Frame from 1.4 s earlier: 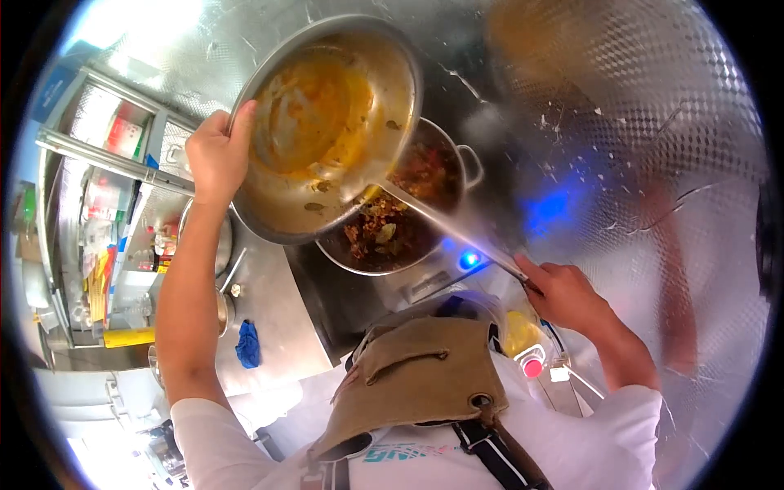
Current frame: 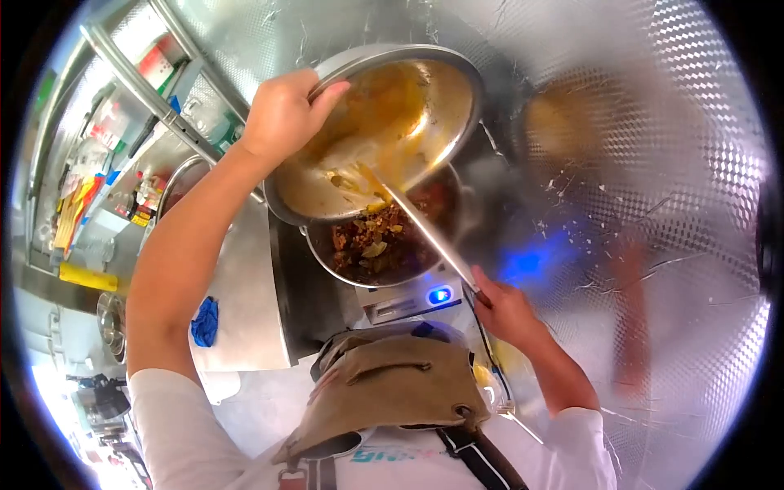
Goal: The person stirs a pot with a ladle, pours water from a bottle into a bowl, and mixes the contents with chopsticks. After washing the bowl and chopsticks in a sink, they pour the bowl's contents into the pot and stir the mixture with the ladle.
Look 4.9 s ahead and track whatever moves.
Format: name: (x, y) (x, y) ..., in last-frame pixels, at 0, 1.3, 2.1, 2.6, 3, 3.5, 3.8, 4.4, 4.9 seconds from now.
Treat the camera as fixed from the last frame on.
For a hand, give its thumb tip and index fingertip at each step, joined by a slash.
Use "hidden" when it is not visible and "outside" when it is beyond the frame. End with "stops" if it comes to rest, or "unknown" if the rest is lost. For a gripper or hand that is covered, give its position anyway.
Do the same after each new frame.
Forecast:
large steel basin: (372, 132) (346, 132) (346, 130) (349, 132) (357, 140) (360, 129) (361, 124) (370, 127) (371, 141)
steel ladle with wooden handle: (420, 225) (413, 220) (407, 216) (394, 212) (439, 179) (428, 206) (435, 211) (409, 223) (419, 216)
left hand: (344, 87)/(308, 101) (301, 75)/(274, 82) (302, 70)/(277, 82) (302, 77)/(282, 89) (319, 87)/(309, 87) (320, 78)/(315, 79) (316, 78)/(307, 79) (330, 86)/(322, 86) (330, 105)/(321, 103)
right hand: (479, 302)/(476, 269) (466, 315)/(467, 282) (462, 312)/(460, 279) (453, 314)/(453, 283) (479, 282)/(485, 247) (480, 294)/(476, 255) (488, 296)/(486, 257) (461, 309)/(457, 272) (474, 304)/(472, 265)

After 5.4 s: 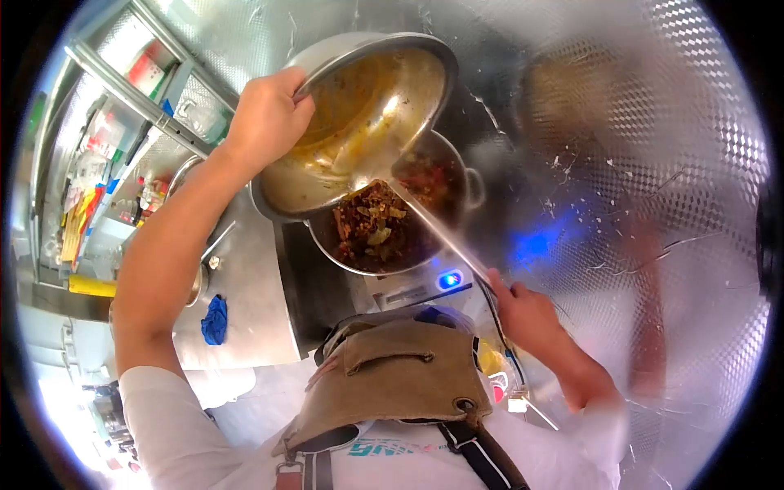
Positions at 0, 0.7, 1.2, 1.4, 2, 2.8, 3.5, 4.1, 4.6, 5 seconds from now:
large steel basin: (355, 122) (355, 127) (357, 125) (360, 126) (353, 119) (349, 118) (339, 112) (343, 107) (317, 112) (268, 164)
steel ladle with wooden handle: (429, 218) (449, 210) (445, 200) (438, 198) (409, 218) (457, 245) (444, 251) (433, 263) (463, 234) (453, 229)
left hand: (305, 95)/(296, 95) (306, 93)/(300, 88) (309, 92)/(304, 84) (312, 88)/(306, 85) (300, 82)/(290, 82) (283, 79)/(275, 78) (272, 81)/(265, 84) (282, 69)/(275, 72) (240, 80)/(230, 84) (174, 181)/(170, 172)
right hand: (507, 307)/(495, 272) (512, 305)/(510, 269) (497, 287)/(496, 250) (490, 276)/(484, 240) (481, 289)/(468, 259) (519, 331)/(515, 297) (477, 335)/(480, 303) (484, 351)/(483, 315) (519, 318)/(514, 282) (498, 280)/(488, 251)

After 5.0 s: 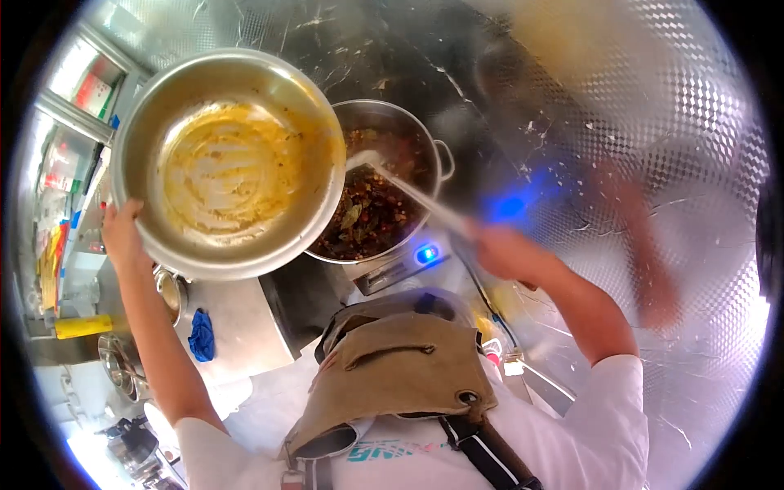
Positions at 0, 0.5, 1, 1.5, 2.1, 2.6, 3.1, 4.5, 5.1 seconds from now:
large steel basin: (228, 164) (229, 254) (238, 320) (244, 356) (244, 353) (248, 348) (242, 348) (246, 346) (249, 346)
steel ladle with wooden handle: (431, 206) (432, 203) (391, 198) (366, 218) (375, 173) (372, 176) (373, 199) (325, 143) (337, 152)
left hand: (134, 202)/(128, 193) (185, 347)/(180, 339) (223, 411)/(216, 403) (253, 434)/(244, 427) (260, 426)/(256, 416) (258, 424)/(256, 415) stops
right hand: (484, 252)/(469, 223) (479, 224)/(477, 230) (438, 239)/(433, 224) (410, 232)/(415, 237) (420, 216)/(411, 191) (431, 239)/(420, 221) (409, 227)/(412, 232) (336, 119)/(341, 117) (388, 124)/(378, 120)

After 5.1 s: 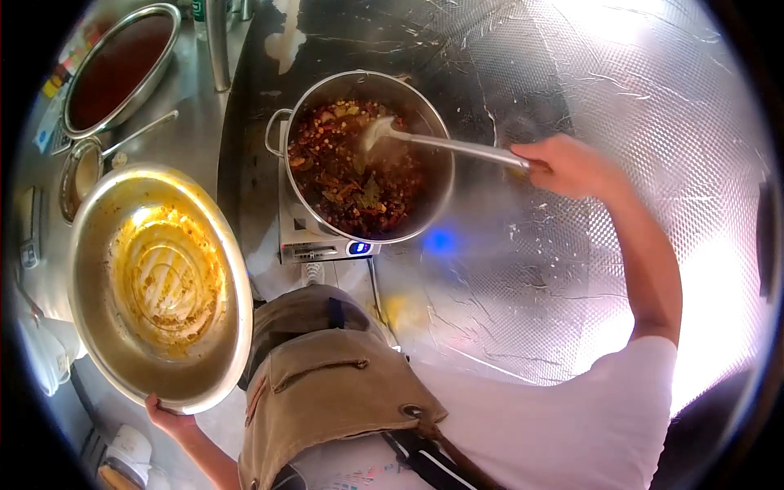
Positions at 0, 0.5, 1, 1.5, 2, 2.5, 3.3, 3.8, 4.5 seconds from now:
large steel basin: (162, 287) (157, 287) (146, 289) (136, 300) (119, 313) (132, 302) (152, 288) (152, 289) (157, 285)
steel ladle with wooden handle: (451, 146) (431, 219) (416, 204) (404, 205) (404, 205) (404, 205) (445, 150) (469, 180) (463, 202)
left hand: (153, 395)/(152, 380) (151, 393)/(150, 379) (148, 393)/(145, 380) (153, 398)/(153, 391) (151, 402)/(153, 401) (158, 394)/(157, 392) (156, 393)/(158, 381) (155, 398)/(155, 386) (154, 392)/(156, 375)
right hand: (538, 175)/(521, 160) (480, 247)/(474, 253) (460, 247)/(451, 250) (358, 284)/(352, 293) (312, 260)/(307, 264) (326, 260)/(321, 263) (487, 146)/(485, 144) (511, 167)/(514, 173) (505, 219)/(512, 214)

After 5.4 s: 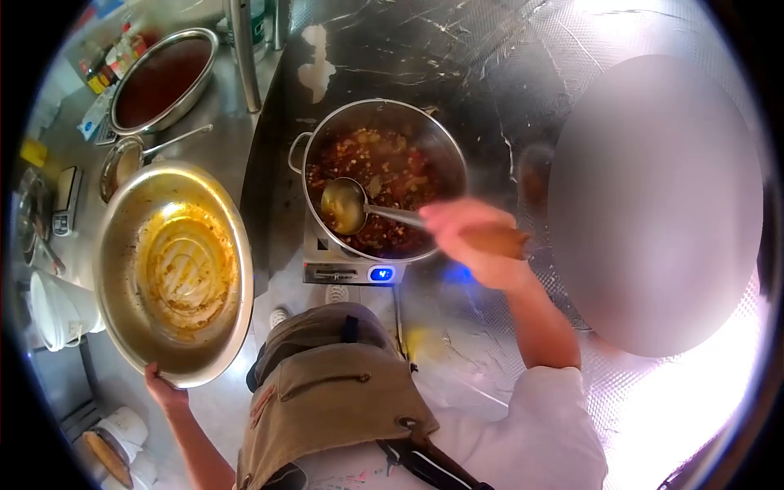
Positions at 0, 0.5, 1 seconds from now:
steel ladle with wooden handle: (414, 219) (408, 165) (415, 118)
right hand: (446, 240)/(444, 238) (421, 171)/(424, 166) (456, 62)/(462, 71)

